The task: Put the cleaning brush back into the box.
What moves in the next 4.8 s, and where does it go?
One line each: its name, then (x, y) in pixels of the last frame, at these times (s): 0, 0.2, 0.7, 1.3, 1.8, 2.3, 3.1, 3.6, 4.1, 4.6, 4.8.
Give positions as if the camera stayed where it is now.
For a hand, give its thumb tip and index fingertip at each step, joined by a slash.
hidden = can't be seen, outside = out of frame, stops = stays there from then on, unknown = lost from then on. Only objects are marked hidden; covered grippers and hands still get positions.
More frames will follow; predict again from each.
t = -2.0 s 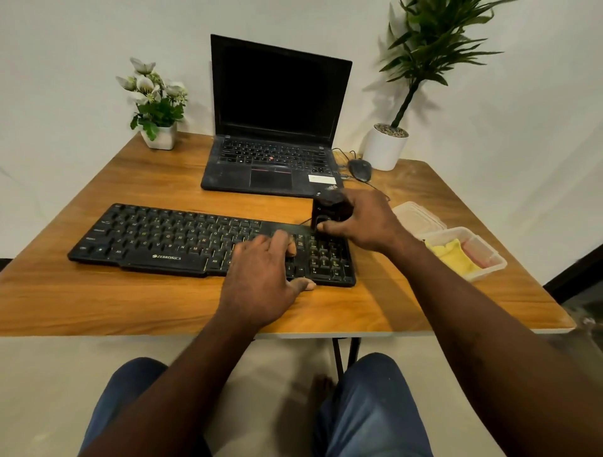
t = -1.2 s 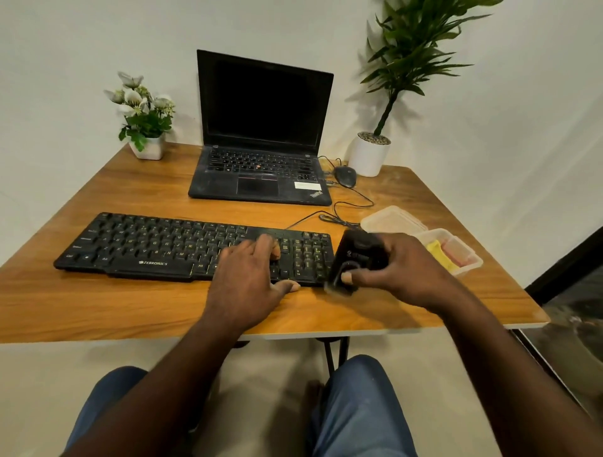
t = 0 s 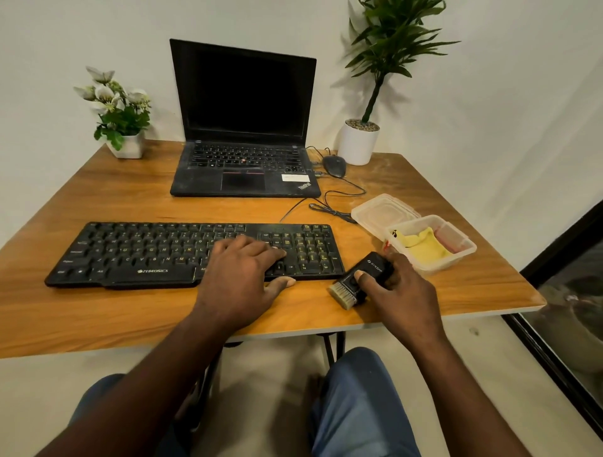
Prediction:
black cleaning brush: (362, 279) (364, 282) (364, 283) (363, 285) (363, 290) (360, 292) (366, 302) (363, 299) (361, 289) (349, 282) (351, 289)
left hand: (294, 276)/(282, 250) (296, 276)/(284, 249) (372, 310)/(343, 272) (369, 303)/(341, 273) (359, 309)/(346, 270) (361, 309)/(351, 269) (353, 316)/(357, 270) (351, 312)/(356, 268) (345, 293)/(339, 246) (336, 264)/(330, 239) (336, 268)/(331, 240)
right hand: (363, 270)/(380, 249) (364, 272)/(382, 259) (351, 274)/(378, 266) (351, 275)/(379, 269) (360, 279)/(367, 268) (359, 279)/(369, 277) (359, 292)/(359, 295) (362, 290)/(356, 291) (353, 265)/(340, 280) (342, 262)/(332, 248) (340, 275)/(337, 245)

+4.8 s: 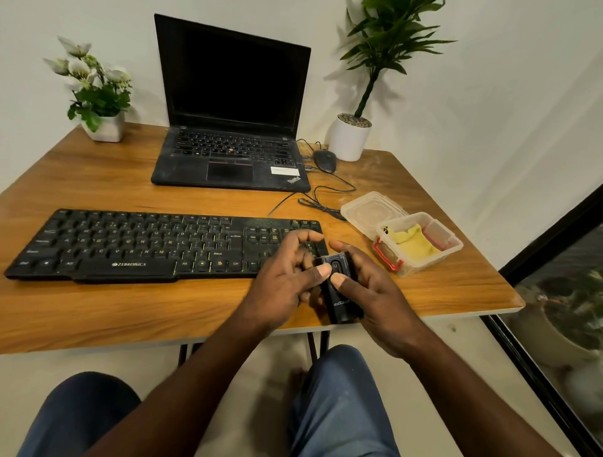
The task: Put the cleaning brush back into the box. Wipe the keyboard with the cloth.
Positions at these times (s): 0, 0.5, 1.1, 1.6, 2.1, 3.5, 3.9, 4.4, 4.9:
black cleaning brush: (339, 287) (358, 287) stops
yellow cloth: (413, 242) (413, 242) (413, 242) (413, 242) (412, 244) (226, 238) (96, 192) (20, 224) (5, 261)
left hand: (326, 266)/(322, 237) (336, 276)/(338, 253) (353, 307)/(353, 258) (358, 301)/(346, 262) (396, 235)/(396, 224) (201, 173)/(208, 191) (41, 264)/(15, 240) (50, 275)/outside (37, 273)/outside
right hand: (330, 274)/(328, 242) (343, 314)/(343, 247) (358, 317)/(352, 280) (366, 309)/(358, 262) (423, 234)/(415, 227) (224, 221)/(222, 219) (106, 169)/(99, 161) (53, 220)/(35, 219) (26, 287)/outside

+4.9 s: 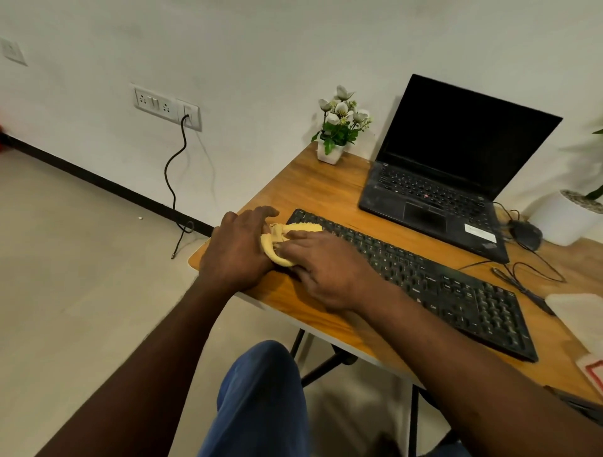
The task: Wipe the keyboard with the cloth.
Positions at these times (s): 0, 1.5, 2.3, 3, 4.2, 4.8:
yellow cloth: (285, 240) (316, 207) (320, 237) (393, 258) (356, 278) (368, 221)
left hand: (290, 254)/(274, 209) (325, 280)/(319, 193) (324, 280)/(320, 197) (333, 284)/(331, 212) (327, 275)/(323, 227) (353, 284)/(331, 207)
right hand: (291, 264)/(274, 249) (335, 216)/(320, 212) (329, 251)/(311, 237) (420, 257)/(404, 237) (375, 311)/(360, 291) (376, 230)/(378, 208)

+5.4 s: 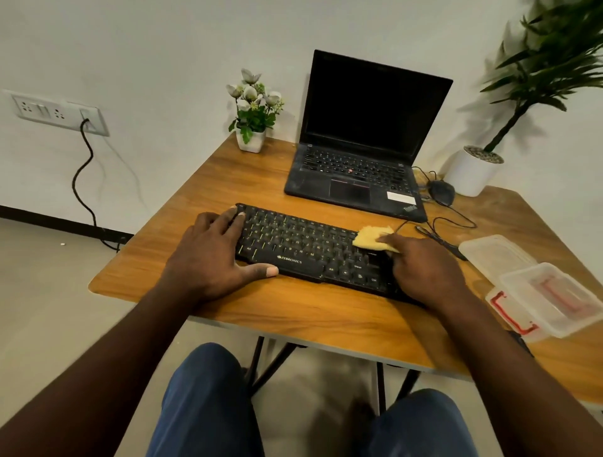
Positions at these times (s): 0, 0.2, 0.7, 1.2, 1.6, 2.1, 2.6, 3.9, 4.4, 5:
yellow cloth: (374, 238) (350, 221) (361, 228) (320, 247) (403, 277) (371, 262) (375, 260) (404, 290) (440, 238) (373, 235)
left hand: (274, 261)/(242, 206) (308, 274)/(289, 221) (335, 277)/(329, 237) (316, 280)/(306, 209) (338, 281)/(326, 233) (370, 284)/(361, 245) (370, 285)/(359, 245) (369, 284)/(358, 249) (370, 284)/(358, 250) (370, 283)/(354, 246)
right hand: (395, 252)/(379, 232) (366, 226)/(359, 218) (375, 231)/(365, 224) (310, 277)/(295, 255) (426, 303)/(406, 269) (385, 275)/(373, 252) (393, 267)/(380, 245) (420, 340)/(413, 302) (474, 227)/(466, 220) (393, 246)/(379, 230)

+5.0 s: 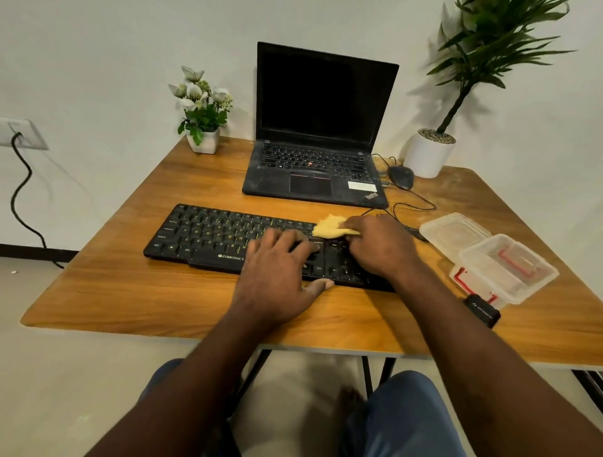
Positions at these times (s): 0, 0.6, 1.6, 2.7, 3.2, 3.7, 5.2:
yellow cloth: (334, 227) (355, 231) (356, 219) (398, 256) (356, 258) (383, 284) (365, 322)
left hand: (332, 276)/(314, 241) (334, 276)/(324, 236) (337, 278)/(328, 243) (335, 276)/(323, 243) (331, 276)/(320, 241) (335, 277)/(321, 242) (342, 276)/(336, 245)
right hand: (354, 236)/(340, 221) (376, 242)/(362, 226) (378, 224)/(361, 210) (422, 245)/(413, 231) (357, 293)/(340, 254) (386, 329)/(374, 285) (376, 316)/(367, 292)

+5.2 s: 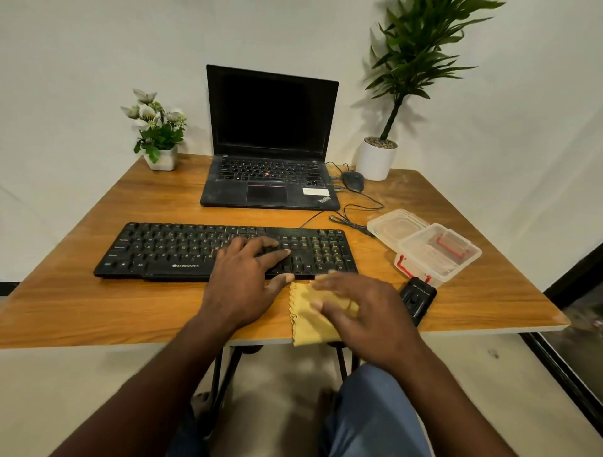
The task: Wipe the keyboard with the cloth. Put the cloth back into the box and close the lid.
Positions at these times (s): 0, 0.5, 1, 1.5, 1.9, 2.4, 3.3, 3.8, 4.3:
yellow cloth: (318, 312) (333, 318) (333, 318) (333, 318) (319, 315) (348, 294) (433, 260) (408, 261) (405, 263)
black keyboard: (227, 252) (241, 247) (260, 222) stops
clear plastic box with red latches: (437, 255) (437, 255) (437, 255) (437, 255) (437, 255) (437, 255) (427, 262) (422, 265) (419, 266)
left hand: (293, 272)/(287, 245) (214, 264)/(202, 242) (235, 237)/(223, 216) (233, 237)/(221, 217) (286, 300)/(284, 267) (335, 262)/(333, 269) (421, 246)/(409, 247) (382, 238)/(381, 218) (386, 240)/(389, 214)
right hand: (317, 300)/(312, 282) (306, 258)/(311, 241) (316, 234)/(320, 221) (311, 239)/(315, 218) (329, 371)/(318, 308) (384, 272)/(382, 268) (434, 240)/(443, 235) (422, 252)/(440, 229) (417, 254)/(432, 233)

